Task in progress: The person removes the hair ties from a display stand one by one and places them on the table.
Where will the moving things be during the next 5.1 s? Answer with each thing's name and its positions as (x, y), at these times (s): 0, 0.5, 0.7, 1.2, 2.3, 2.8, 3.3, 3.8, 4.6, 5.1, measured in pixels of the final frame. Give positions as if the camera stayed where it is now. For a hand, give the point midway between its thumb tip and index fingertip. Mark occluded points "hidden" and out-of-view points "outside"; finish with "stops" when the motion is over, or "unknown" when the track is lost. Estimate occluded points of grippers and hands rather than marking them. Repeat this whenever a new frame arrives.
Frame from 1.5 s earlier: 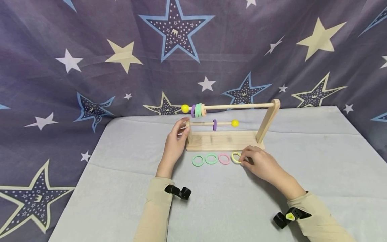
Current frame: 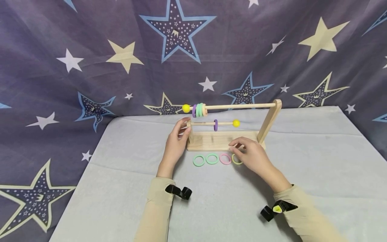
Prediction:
purple hair tie: (216, 125) (216, 125) (216, 125) (215, 125) (217, 126) (223, 125) (229, 125) (233, 125) (240, 124) (243, 127)
right hand: (226, 147) (218, 137) (215, 134) (212, 131) (213, 132) (218, 131) (224, 130) (228, 130) (234, 130) (238, 132)

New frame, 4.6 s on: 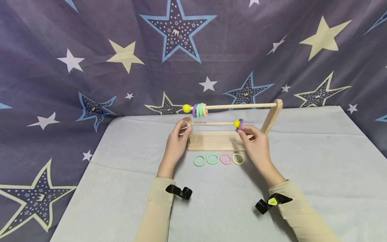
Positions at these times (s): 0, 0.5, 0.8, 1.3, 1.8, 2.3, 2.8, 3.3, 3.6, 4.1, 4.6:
purple hair tie: (241, 124) (244, 126) (246, 130) (249, 135) (251, 143) (252, 150) (252, 154) (251, 155) stops
right hand: (234, 130) (239, 132) (242, 135) (247, 140) (251, 149) (251, 155) (252, 158) (250, 160) (249, 161) (249, 158) (249, 147)

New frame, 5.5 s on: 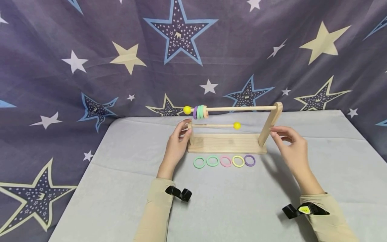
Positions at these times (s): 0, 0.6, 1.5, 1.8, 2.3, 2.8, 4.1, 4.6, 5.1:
left hand: (187, 123) (187, 124) (188, 124) (188, 124) (187, 123) (182, 119) (191, 117) (190, 116) (188, 115)

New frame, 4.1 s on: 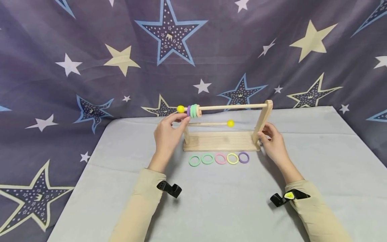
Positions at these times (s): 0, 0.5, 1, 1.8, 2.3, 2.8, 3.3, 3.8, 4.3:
purple hair tie: (189, 111) (188, 111) (185, 110) (179, 109) (177, 111) (177, 118) (181, 123) (189, 129) (203, 137)
left hand: (185, 116) (183, 115) (182, 115) (175, 114) (173, 117) (176, 123) (179, 128) (186, 135) (199, 142)

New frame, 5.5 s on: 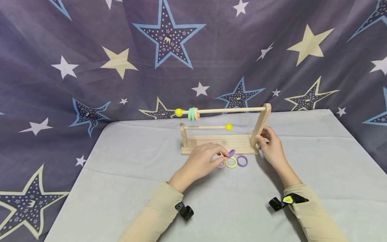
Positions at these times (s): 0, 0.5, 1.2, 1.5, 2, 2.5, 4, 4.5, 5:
purple hair tie: (232, 153) (240, 160) (245, 169) (246, 172) stops
left hand: (223, 157) (232, 162) (237, 171) (238, 173) (237, 175) (236, 173) (205, 136) (190, 129) (183, 121)

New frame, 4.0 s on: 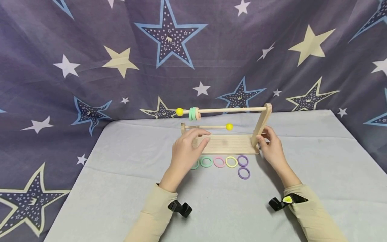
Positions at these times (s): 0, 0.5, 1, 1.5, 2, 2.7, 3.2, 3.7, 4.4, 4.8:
mint green hair tie: (190, 114) (190, 114) (190, 114) (191, 114) (188, 114) (180, 111) (174, 113) (177, 119) (191, 126) (201, 134)
left hand: (206, 136) (191, 129) (184, 120) (186, 119) (184, 119) (175, 117) (171, 118) (176, 124) (186, 132) (194, 138)

